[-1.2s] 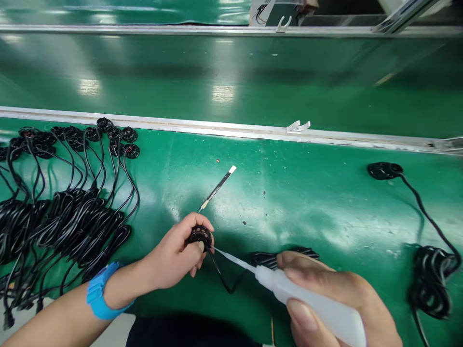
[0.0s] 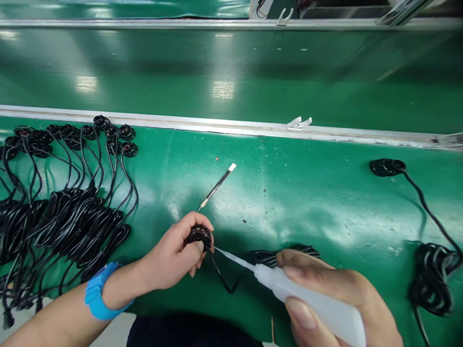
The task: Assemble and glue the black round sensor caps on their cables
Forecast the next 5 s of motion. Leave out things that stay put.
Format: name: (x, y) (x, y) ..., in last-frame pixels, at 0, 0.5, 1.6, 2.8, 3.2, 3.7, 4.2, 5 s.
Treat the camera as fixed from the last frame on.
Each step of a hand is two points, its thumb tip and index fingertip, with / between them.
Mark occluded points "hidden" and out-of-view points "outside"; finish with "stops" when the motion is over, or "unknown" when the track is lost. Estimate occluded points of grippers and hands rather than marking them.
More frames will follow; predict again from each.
white glue bottle: (308, 299) (341, 294) (183, 158) stops
thin brush-like tool with pale tip: (218, 185) (218, 185) (218, 185) (218, 185) (218, 185) (218, 185) (218, 185) (241, 201)
black cable with round sensor cap: (200, 236) (199, 235) (190, 222) (193, 243) (194, 236) (197, 225) (194, 218) (198, 224)
left hand: (200, 245)/(211, 234) (202, 241)/(208, 231) (195, 225)/(198, 215) (204, 250)/(204, 244) (205, 248)/(203, 229) (208, 238)/(205, 206) (204, 231)/(199, 203) (207, 237)/(206, 215)
right hand: (295, 289)/(287, 268) (329, 287)/(330, 267) (201, 176)/(205, 165) (203, 255)/(211, 260) (207, 242)/(213, 258) (210, 234)/(218, 254) (203, 248)/(208, 264) (237, 203)/(235, 203)

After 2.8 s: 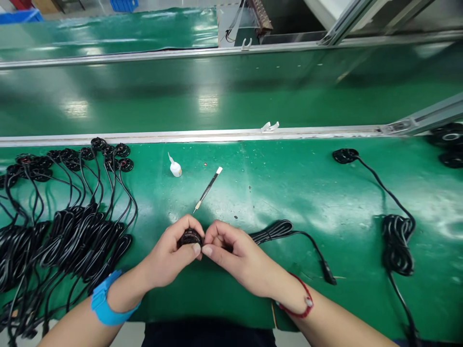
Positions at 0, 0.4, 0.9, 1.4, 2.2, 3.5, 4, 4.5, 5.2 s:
thin brush-like tool with pale tip: (208, 189) (208, 189) (208, 189) (208, 189) (231, 200) (228, 263) (243, 243) (230, 267) (238, 235)
black cable with round sensor cap: (191, 239) (192, 234) (193, 225) (190, 218) (195, 225) (195, 229) stops
left hand: (201, 245)/(201, 240) (202, 243)/(199, 227) (204, 234)/(199, 207) (200, 228)/(194, 205) (204, 235)/(201, 215) (201, 237)/(203, 222) (206, 239)/(204, 221) stops
right hand: (199, 246)/(208, 252) (203, 238)/(210, 252) (204, 230)/(215, 248) (200, 243)/(206, 258) (227, 202)/(226, 202) (218, 251)/(198, 255) (229, 240)/(217, 242) (221, 253)/(201, 253) (224, 235)/(216, 234)

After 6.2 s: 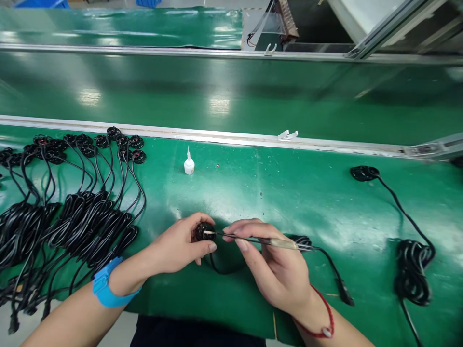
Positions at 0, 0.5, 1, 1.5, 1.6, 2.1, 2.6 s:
thin brush-like tool with pale tip: (257, 240) (267, 259) (243, 288) (291, 250) (262, 225) (217, 187) (217, 187)
black cable with round sensor cap: (205, 232) (206, 232) (204, 231) (204, 226) (205, 227) (203, 224) (204, 221)
left hand: (215, 245)/(215, 228) (216, 245)/(215, 225) (210, 244)/(214, 225) (213, 239)/(211, 221) (214, 240)/(212, 221) (213, 239)/(210, 216) (212, 240)/(212, 213)
right hand: (242, 240)/(234, 235) (243, 251)/(241, 251) (231, 266)/(217, 263) (262, 236)/(258, 223) (255, 226)/(240, 211) (219, 242)/(219, 249) (211, 241)/(218, 256)

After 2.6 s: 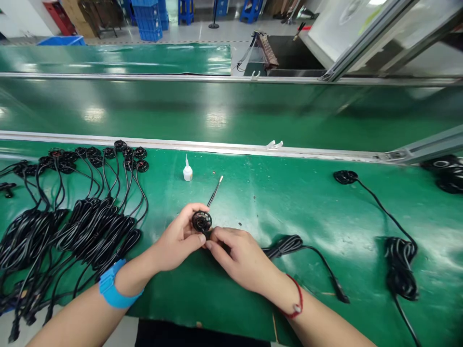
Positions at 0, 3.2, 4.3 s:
black cable with round sensor cap: (202, 222) (177, 202) (181, 206)
left hand: (209, 237)/(209, 214) (171, 211)/(182, 196) (177, 215)/(187, 197)
right hand: (209, 241)/(216, 254) outside (215, 341)/(219, 293)

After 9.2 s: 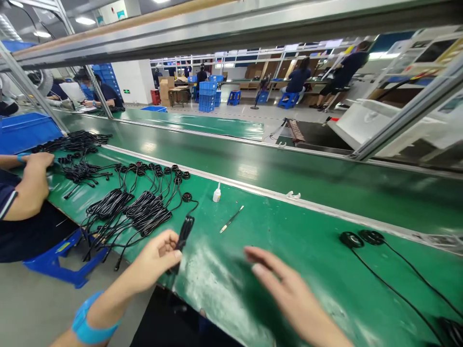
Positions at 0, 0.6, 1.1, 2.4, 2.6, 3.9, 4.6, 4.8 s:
black cable with round sensor cap: (187, 197) (192, 240) (200, 241) (231, 228) (231, 230) (231, 235) stops
left hand: (182, 255)/(184, 252) (196, 248)/(196, 236) (201, 248)/(206, 235) (227, 236)/(236, 225) (227, 237)/(235, 228) (234, 241)/(237, 237) (233, 238)/(238, 235) (235, 240)/(239, 238)
right hand: (258, 264)/(248, 249) (276, 290)/(264, 265) (212, 255)/(208, 245) (240, 235)/(242, 246) (237, 240)/(239, 245) (240, 245)/(238, 246) (240, 242)/(232, 240) (241, 248)/(229, 246)

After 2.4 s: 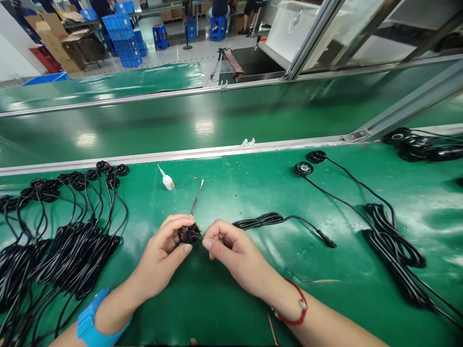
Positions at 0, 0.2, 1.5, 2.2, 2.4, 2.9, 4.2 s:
black cable with round sensor cap: (189, 233) (190, 235) (192, 244) (193, 243) (193, 247) (190, 237) (189, 234)
left hand: (189, 243)/(194, 225) (189, 243)/(195, 228) (197, 251)/(201, 235) (194, 248)/(202, 233) (197, 249)/(204, 236) (193, 246)/(196, 225) (194, 246)/(194, 224)
right hand: (202, 241)/(209, 249) (200, 246)/(205, 249) (207, 245)/(205, 250) (205, 245)/(195, 249) (208, 251)/(195, 253) (208, 250)/(196, 237) (207, 240)/(208, 249)

